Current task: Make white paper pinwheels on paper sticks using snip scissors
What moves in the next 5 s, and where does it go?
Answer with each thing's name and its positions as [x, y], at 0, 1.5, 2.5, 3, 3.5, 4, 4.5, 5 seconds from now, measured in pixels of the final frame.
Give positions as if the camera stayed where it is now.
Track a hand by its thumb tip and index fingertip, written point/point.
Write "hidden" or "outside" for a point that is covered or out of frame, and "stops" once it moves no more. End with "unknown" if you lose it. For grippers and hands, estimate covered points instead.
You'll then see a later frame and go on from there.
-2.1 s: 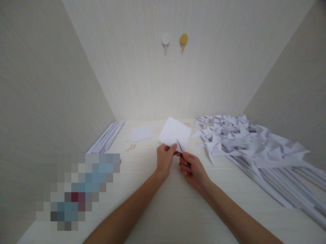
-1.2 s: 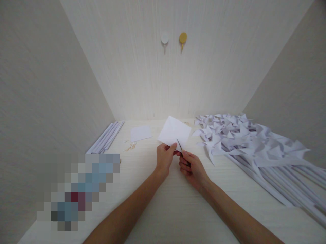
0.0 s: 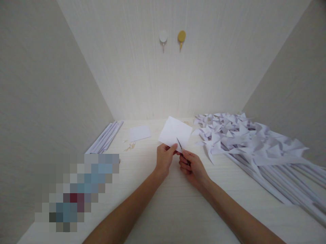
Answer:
white paper square: [175, 134] [176, 134] [166, 127] [175, 132] [173, 134] [167, 121] [166, 122] [170, 126]
small snip scissors: [182, 152] [183, 151] [187, 149] [194, 146] [201, 144] [179, 151] stops
left hand: [178, 144]/[178, 149] [179, 145]/[178, 149] [170, 138]/[168, 139] [176, 140]/[174, 139] [169, 142]/[164, 146] [169, 134]/[166, 136] [169, 133]/[166, 136] [173, 137]/[168, 141]
right hand: [180, 149]/[180, 155] [181, 149]/[180, 155] [184, 148]/[182, 152] [183, 148]/[187, 152] [193, 143]/[195, 148] [179, 150]/[175, 157] stops

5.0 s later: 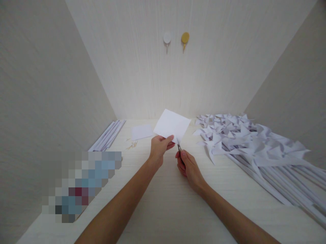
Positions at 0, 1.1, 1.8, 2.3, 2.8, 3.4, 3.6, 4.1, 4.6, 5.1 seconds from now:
white paper square: [172, 125] [173, 125] [174, 126] [175, 127] [176, 129] [177, 130] [177, 130] [179, 131] stops
left hand: [174, 136]/[169, 140] [175, 137]/[173, 139] [178, 138]/[175, 138] [179, 139]/[176, 139] [179, 141]/[177, 139] [180, 141]/[178, 140] [180, 142]/[178, 142] [181, 143]/[180, 143] stops

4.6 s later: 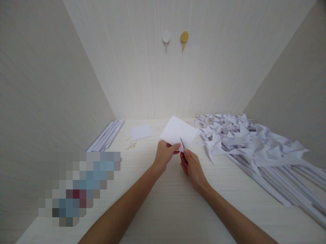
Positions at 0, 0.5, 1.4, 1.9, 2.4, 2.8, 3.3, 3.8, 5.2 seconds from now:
white paper square: [179, 132] [180, 133] [171, 130] [162, 124] [166, 122] [169, 126] [170, 126] [170, 127] [173, 130]
left hand: [182, 144]/[181, 143] [182, 145]/[182, 144] [165, 134]/[161, 137] [167, 132]/[164, 138] [174, 136]/[173, 137] [178, 139]/[177, 140] [178, 140]/[178, 140] [179, 141]/[178, 141] [176, 138]/[174, 132]

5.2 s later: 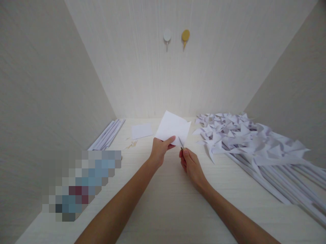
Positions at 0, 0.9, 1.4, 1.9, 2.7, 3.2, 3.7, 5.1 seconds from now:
white paper square: [173, 129] [174, 129] [177, 131] [178, 132] [178, 133] [163, 123] [165, 122] [172, 124]
left hand: [176, 137]/[174, 131] [178, 138]/[175, 133] [179, 140]/[177, 134] [181, 141]/[177, 133] [179, 139]/[176, 135] [160, 129]/[159, 132] [169, 134]/[168, 137] [177, 138]/[178, 140]

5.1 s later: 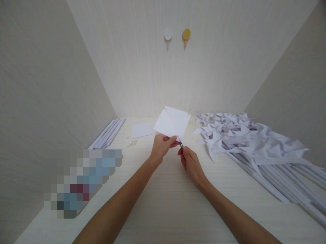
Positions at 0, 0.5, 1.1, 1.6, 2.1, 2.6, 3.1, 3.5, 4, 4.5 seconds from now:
white paper square: [172, 123] [172, 123] [173, 123] [173, 124] [177, 126] [179, 128] [179, 129] [178, 129] [180, 131] [181, 132]
left hand: [177, 137]/[178, 139] [178, 137]/[178, 139] [178, 137]/[178, 139] [178, 138]/[179, 141] [181, 141]/[182, 145] [184, 143]/[183, 147] [184, 143]/[182, 143] [177, 136]/[175, 133] [179, 138]/[176, 134] [179, 139]/[177, 135]

